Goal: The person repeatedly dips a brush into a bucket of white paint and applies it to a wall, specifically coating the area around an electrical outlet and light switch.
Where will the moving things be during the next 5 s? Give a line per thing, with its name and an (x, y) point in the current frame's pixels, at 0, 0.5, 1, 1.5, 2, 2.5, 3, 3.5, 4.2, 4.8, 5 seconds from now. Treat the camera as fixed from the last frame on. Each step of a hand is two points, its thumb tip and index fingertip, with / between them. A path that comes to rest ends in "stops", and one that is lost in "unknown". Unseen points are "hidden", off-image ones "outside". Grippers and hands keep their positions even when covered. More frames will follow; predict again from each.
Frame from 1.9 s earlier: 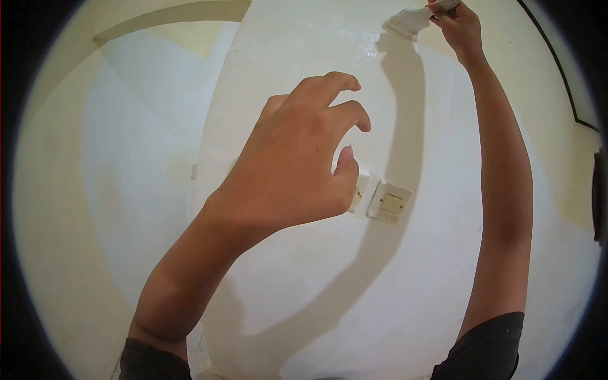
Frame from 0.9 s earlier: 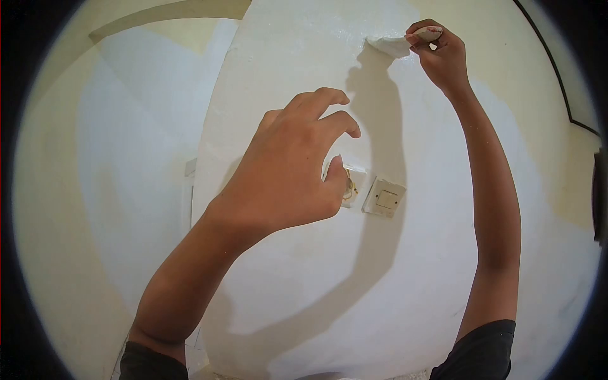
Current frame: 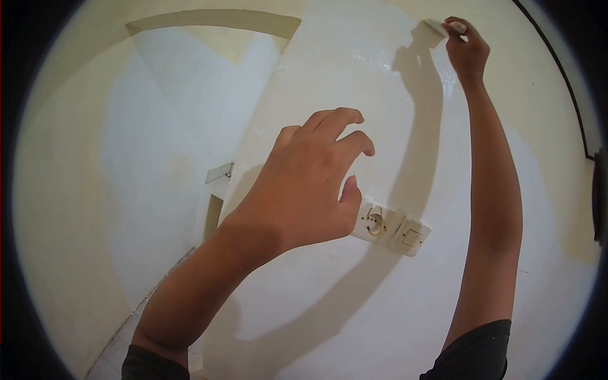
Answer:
white paintbrush: (444, 28) (451, 96) (462, 57) (459, 55) (463, 101) (429, 41) (399, 13) (392, 22) (432, 101) (429, 126) (430, 197)
left hand: (340, 180)/(363, 154) (375, 226)/(400, 201) (372, 220)/(394, 199) (373, 212)/(392, 193) (382, 244)/(405, 224) (345, 221)/(368, 198) (317, 200)/(337, 177) (315, 216)/(338, 191) (336, 283)/(363, 263) (335, 319)/(359, 302) (333, 342)/(358, 327)
right hand: (449, 23)/(448, 21) (461, 93)/(460, 90) (473, 52)/(470, 49) (465, 50)/(465, 48) (474, 93)/(471, 94) (441, 25)/(444, 24) outside (389, 16)/(393, 16) (441, 84)/(442, 82) (438, 136)/(437, 129) (437, 198)/(439, 192)

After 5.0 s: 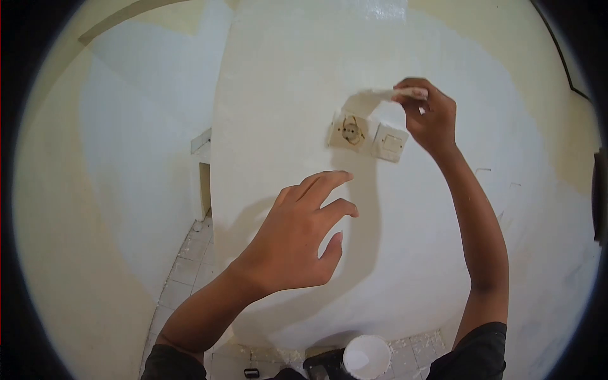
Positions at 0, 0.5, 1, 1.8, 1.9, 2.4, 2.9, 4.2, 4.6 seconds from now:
white paintbrush: (393, 94) (365, 324) (375, 368) (380, 362) (379, 360) (373, 351) (369, 352) (381, 354) (388, 362)
left hand: (332, 238)/(351, 217) (331, 354)/(344, 346) (335, 378)/(346, 372) (362, 370)/(368, 364) (368, 364)/(374, 358) (386, 351)/(388, 345) (377, 350)/(378, 343) (390, 353)/(392, 347) (394, 359)/(397, 354)
right hand: (401, 94)/(401, 88) (364, 325)/(367, 322) (377, 368)/(379, 369) (386, 365)/(383, 365) (384, 361)/(382, 362) (372, 352)/(370, 353) (365, 353)/(364, 355) (384, 362)/(386, 359) (391, 372)/(393, 370)

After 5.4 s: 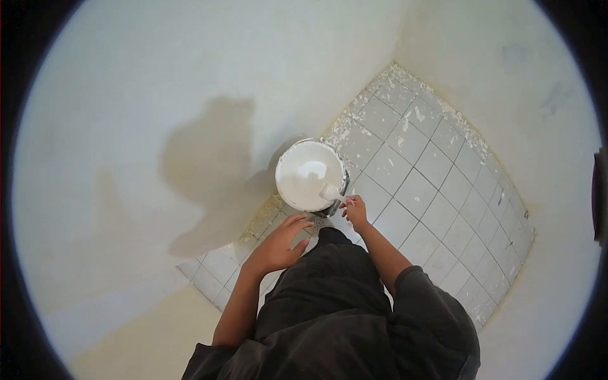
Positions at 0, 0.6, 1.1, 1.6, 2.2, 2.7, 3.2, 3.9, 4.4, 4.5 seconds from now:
white paintbrush: (336, 196) (240, 172) hidden hidden hidden hidden hidden hidden hidden hidden
left hand: (305, 244)/(312, 225) (235, 303)/(237, 283) outside unknown
right hand: (346, 199)/(346, 198) (259, 208)/(256, 193) (36, 240)/(39, 226) unknown

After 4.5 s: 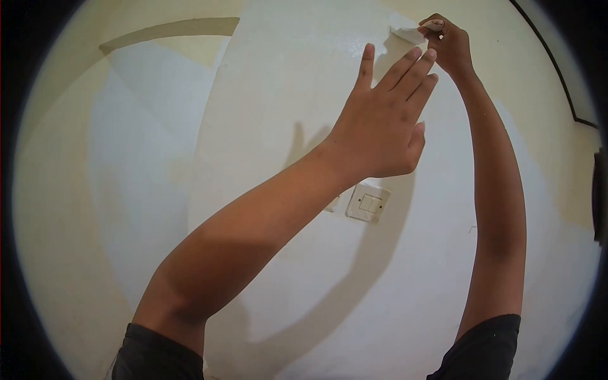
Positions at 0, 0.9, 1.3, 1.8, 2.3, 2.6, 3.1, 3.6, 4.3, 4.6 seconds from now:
white paintbrush: (416, 33) (417, 18) (415, 12) (413, 47) (427, 36) (427, 18) (410, 46) (426, 27) (415, 25) (433, 49)
left hand: (415, 123)/(432, 78) (374, 130)/(388, 86) (367, 128)/(381, 83) (376, 152)/(397, 99) (375, 154)/(394, 102) unknown
right hand: (425, 27)/(422, 25) (432, 12)/(429, 12) (424, 7)/(422, 7) (419, 35)/(419, 36) (440, 30)/(436, 23) (436, 13)/(433, 9) (423, 52)/(419, 47) (435, 17)/(435, 15) (426, 23)/(427, 22) (445, 31)/(444, 30)

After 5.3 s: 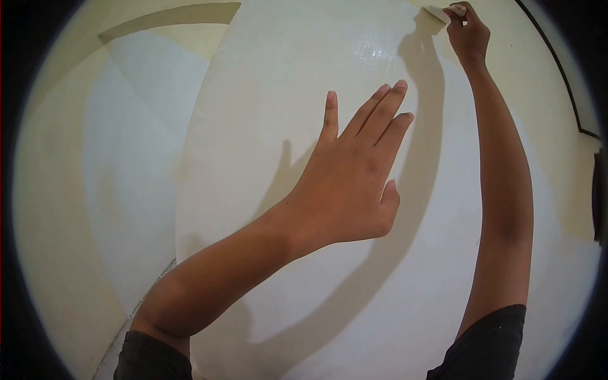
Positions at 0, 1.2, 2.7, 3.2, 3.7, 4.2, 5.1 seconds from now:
white paintbrush: (444, 13) (457, 22) (444, 14) outside (413, 14) (374, 347) outside
left hand: (381, 180)/(398, 119) (385, 196)/(408, 134) (383, 186)/(408, 111) (379, 196)/(408, 117) (369, 221)/(406, 126) outside outside
right hand: (453, 9)/(454, 10) (466, 15)/(465, 12) (459, 11)/(456, 4) outside (423, 14)/(424, 11) (382, 350)/(381, 347) outside

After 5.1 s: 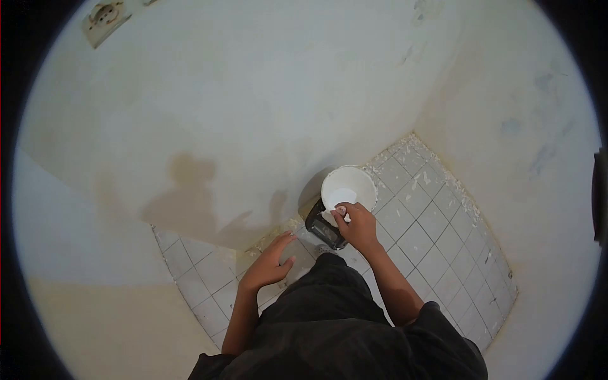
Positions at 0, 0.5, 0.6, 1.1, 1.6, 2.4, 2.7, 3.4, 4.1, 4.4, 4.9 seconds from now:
white paintbrush: (334, 214) (371, 191) (373, 189) (368, 192) (355, 195) (349, 191) (349, 192) (337, 202) (347, 196) (344, 196) (328, 173)
left hand: (293, 259)/(295, 236) (326, 230)/(329, 210) (330, 226)/(333, 206) (342, 213)/(341, 197) (345, 204)/(343, 191) (345, 199)/(341, 188) (344, 201)/(341, 192) (341, 207)/(337, 197) (339, 205)/(337, 193) (338, 206)/(335, 194) (327, 202)/(325, 187)
right hand: (335, 214)/(339, 210) (371, 189)/(374, 188) (375, 186)/(378, 185) (374, 189)/(372, 193) (356, 194)/(356, 195) (345, 193)/(344, 195) (344, 193)/(343, 195) (339, 204)/(338, 202) (357, 198)/(353, 198) (353, 207)/(349, 203) (337, 184)/(336, 182)

